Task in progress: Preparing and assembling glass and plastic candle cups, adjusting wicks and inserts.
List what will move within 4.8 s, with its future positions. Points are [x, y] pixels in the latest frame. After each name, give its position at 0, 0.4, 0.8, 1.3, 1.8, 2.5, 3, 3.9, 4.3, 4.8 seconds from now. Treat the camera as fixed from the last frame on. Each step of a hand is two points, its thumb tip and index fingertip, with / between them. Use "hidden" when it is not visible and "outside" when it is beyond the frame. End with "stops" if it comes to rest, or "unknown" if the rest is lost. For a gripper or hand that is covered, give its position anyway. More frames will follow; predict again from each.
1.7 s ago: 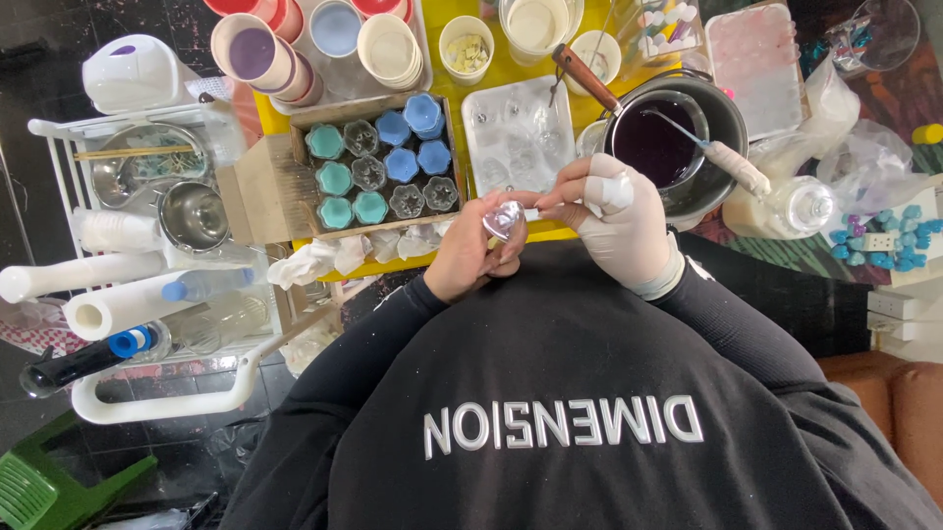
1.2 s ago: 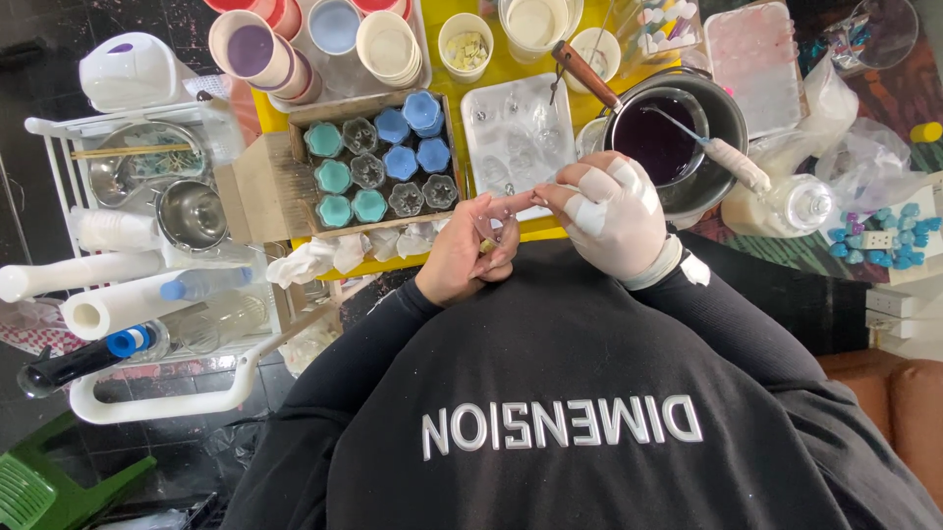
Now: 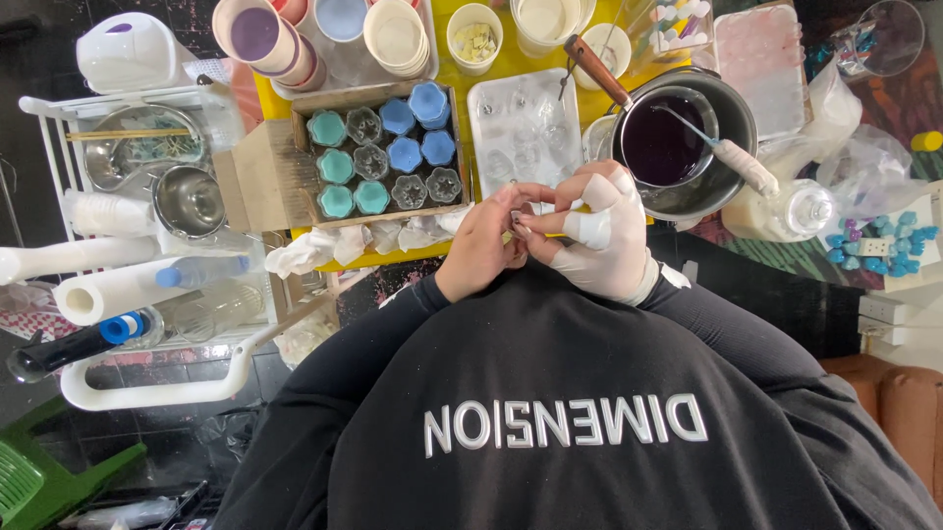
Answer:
small clear plastic candle cup: [517, 219] [520, 222] [520, 220] [521, 220] [517, 216] [518, 214] [509, 213] [508, 200] [501, 213] [503, 213]
small metal wick holder: [516, 218] [517, 220] [517, 218] [517, 217] [515, 211] [509, 210] [505, 210] [507, 203] [491, 214] [502, 209]
left hand: [506, 184]/[552, 199] [509, 189]/[553, 204] [509, 188]/[553, 204] [507, 190]/[549, 200] [501, 188]/[547, 189] [501, 190]/[539, 192] [494, 186]/[538, 176] [490, 181]/[537, 169] [480, 184]/[523, 192] [480, 183]/[514, 215]
right hand: [524, 232]/[531, 227] [522, 236]/[531, 227] [523, 235]/[530, 224] [522, 231]/[527, 220] [527, 225]/[525, 207] [519, 227]/[526, 224] [520, 228]/[522, 213] [523, 220]/[527, 198] [506, 234]/[504, 214] [503, 244]/[511, 188]

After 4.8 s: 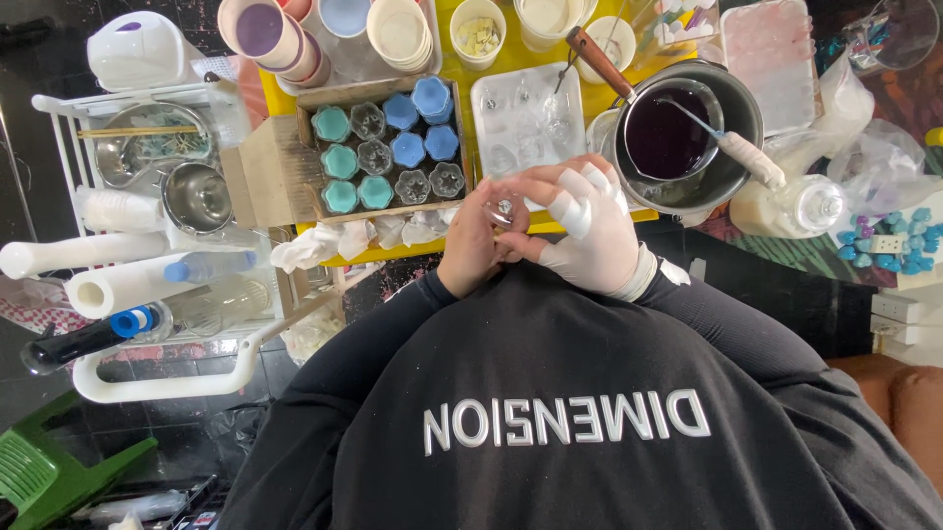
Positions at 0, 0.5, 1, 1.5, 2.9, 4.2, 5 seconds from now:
small clear plastic candle cup: [505, 211] [539, 192] hidden hidden hidden [565, 118] [565, 118]
small clear plastic candle cup: hidden hidden hidden hidden hidden [454, 245] [506, 256]
small metal wick holder: [504, 206] [537, 193] hidden hidden hidden hidden hidden
left hand: [483, 180]/[517, 213] [473, 180]/[527, 202] [435, 184]/[481, 198] [439, 184]/[480, 197] [399, 224]/[424, 271] [449, 207]/[462, 250] [513, 227]/[520, 252]
right hand: [505, 241]/[513, 184] [533, 213]/[539, 169] [575, 100]/[579, 84] [571, 113]/[582, 87] [508, 41]/[510, 35] [506, 159]/[499, 154] [537, 236]/[557, 218]

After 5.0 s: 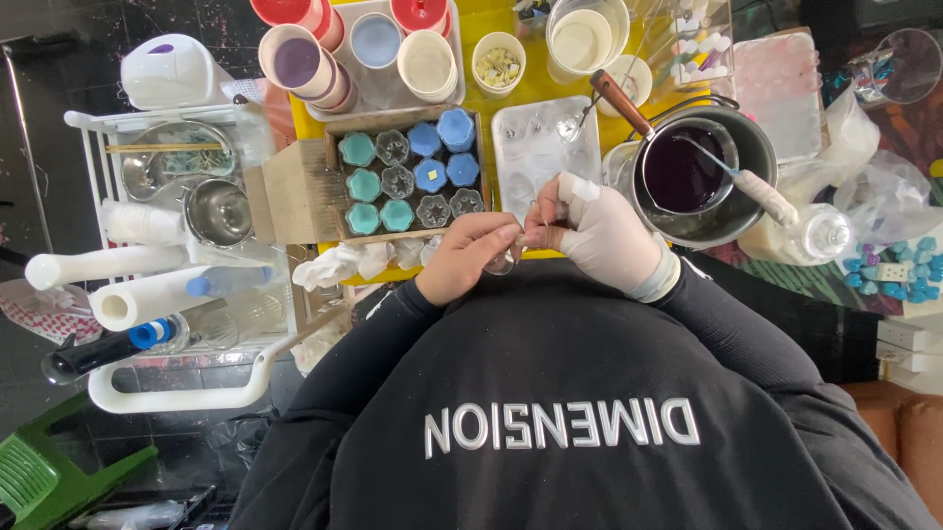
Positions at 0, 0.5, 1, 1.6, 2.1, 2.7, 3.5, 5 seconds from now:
small clear plastic candle cup: [501, 258] [510, 258] [506, 255] [505, 250] [504, 240] [493, 206] [519, 243] [510, 243]
left hand: [508, 229]/[515, 254] [516, 231]/[521, 255] [503, 226]/[514, 248] [500, 223]/[513, 241] [500, 209]/[517, 224] [490, 170]/[504, 193] [509, 197]/[539, 233] [504, 193]/[538, 237]
right hand: [531, 238]/[550, 220] [529, 240]/[536, 220] [532, 240]/[524, 219] [536, 215]/[534, 209] [527, 243]/[522, 227] [510, 259]/[506, 255] [547, 252]/[540, 243] [521, 267]/[523, 253]

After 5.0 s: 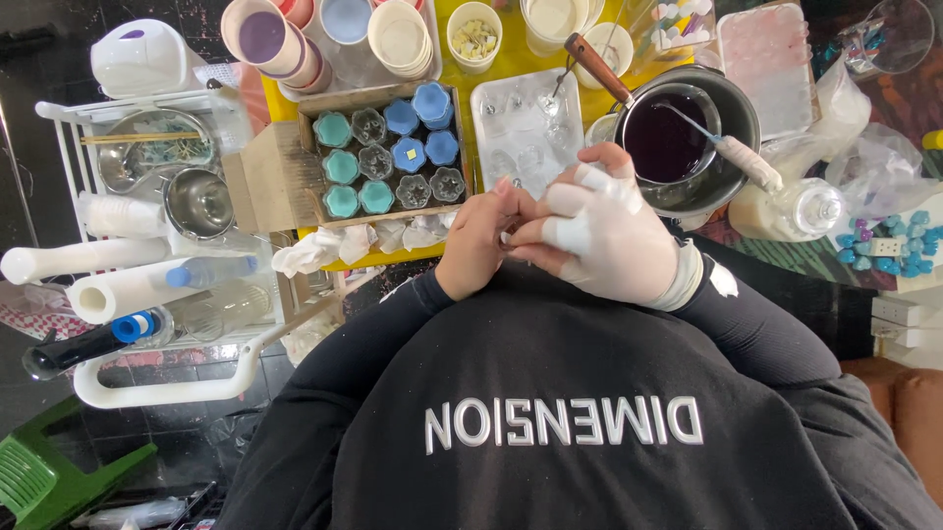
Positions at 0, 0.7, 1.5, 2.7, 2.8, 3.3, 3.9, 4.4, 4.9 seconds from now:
small clear plastic candle cup: [508, 233] [510, 232] [510, 226] [432, 216] [433, 222] [438, 225] [470, 228] [521, 250] [528, 251]
left hand: [500, 180]/[537, 226] [488, 180]/[531, 218] [486, 178]/[530, 204] [414, 187]/[437, 206] [416, 192]/[437, 213] [425, 194]/[446, 213] [466, 186]/[482, 217] [535, 208]/[542, 223] [539, 213]/[547, 227]
right hand: [521, 258]/[522, 243] [519, 243]/[519, 232] [518, 238]/[521, 225] [542, 202]/[538, 197] [547, 194]/[537, 189] [558, 190]/[556, 194] [537, 212]/[546, 207] [569, 232]/[569, 223] [561, 228]/[554, 216]

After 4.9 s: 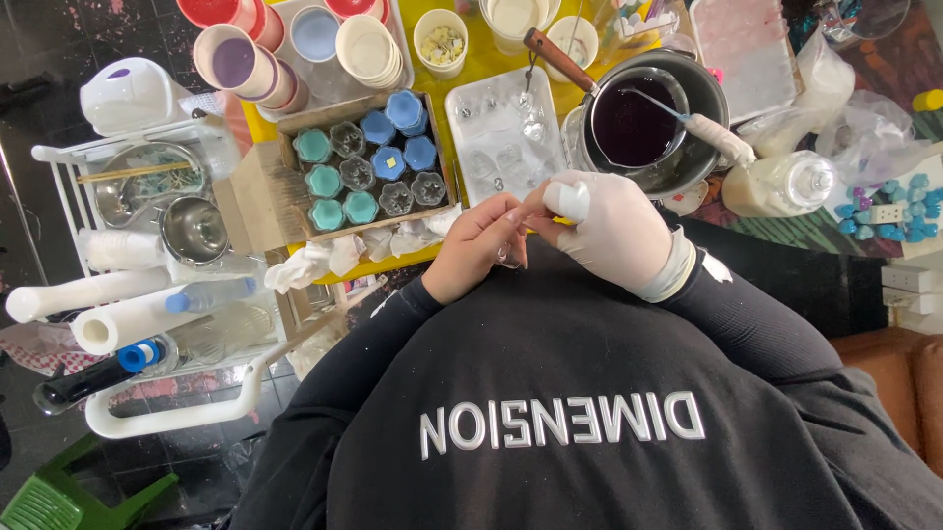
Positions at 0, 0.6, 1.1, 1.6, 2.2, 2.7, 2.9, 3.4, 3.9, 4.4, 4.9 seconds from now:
small clear plastic candle cup: [508, 252] [507, 248] [504, 255] [497, 246] [498, 254] [497, 254] [496, 254] [495, 250] [491, 239] stops
small metal wick holder: [523, 215] [517, 217] [516, 216] [501, 248] [495, 254] [494, 254] [493, 253] [489, 249] [491, 239] hidden hidden
left hand: [516, 214]/[525, 227] [506, 218]/[514, 225] [501, 216]/[516, 233] [472, 197]/[512, 184] [468, 205]/[509, 180] [466, 206]/[508, 180] [466, 205]/[506, 179] [468, 200]/[509, 179] [457, 208]/[480, 180] [467, 216]/[485, 190] [475, 213]/[486, 195]
right hand: [533, 227]/[525, 216] [523, 230]/[526, 205] [526, 229]/[526, 211] [514, 262]/[513, 250] [507, 266]/[507, 256] [503, 264]/[507, 256] [505, 263]/[504, 256] [506, 262]/[503, 254] [512, 255]/[510, 234] [509, 253]/[501, 243] [508, 259]/[505, 248]

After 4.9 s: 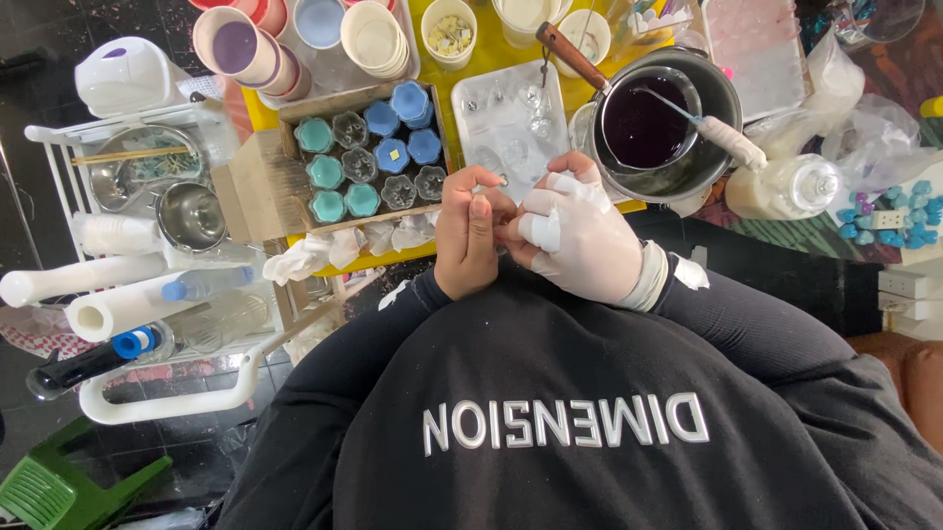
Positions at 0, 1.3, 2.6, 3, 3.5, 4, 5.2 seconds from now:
small clear plastic candle cup: [500, 233] [489, 221] [557, 221] [541, 212] [524, 150] [515, 148] hidden
left hand: [481, 204]/[493, 186] [450, 188]/[477, 174] [489, 160]/[482, 159] [496, 157]/[493, 157] [470, 159]/[462, 160] [457, 210]/[450, 207] [382, 221]/[414, 219]
right hand: [514, 252]/[511, 241] [501, 241]/[505, 230] [556, 241]/[549, 191] [540, 226]/[530, 192] [512, 162]/[518, 135] [499, 154]/[508, 134] [410, 169]/[412, 160]

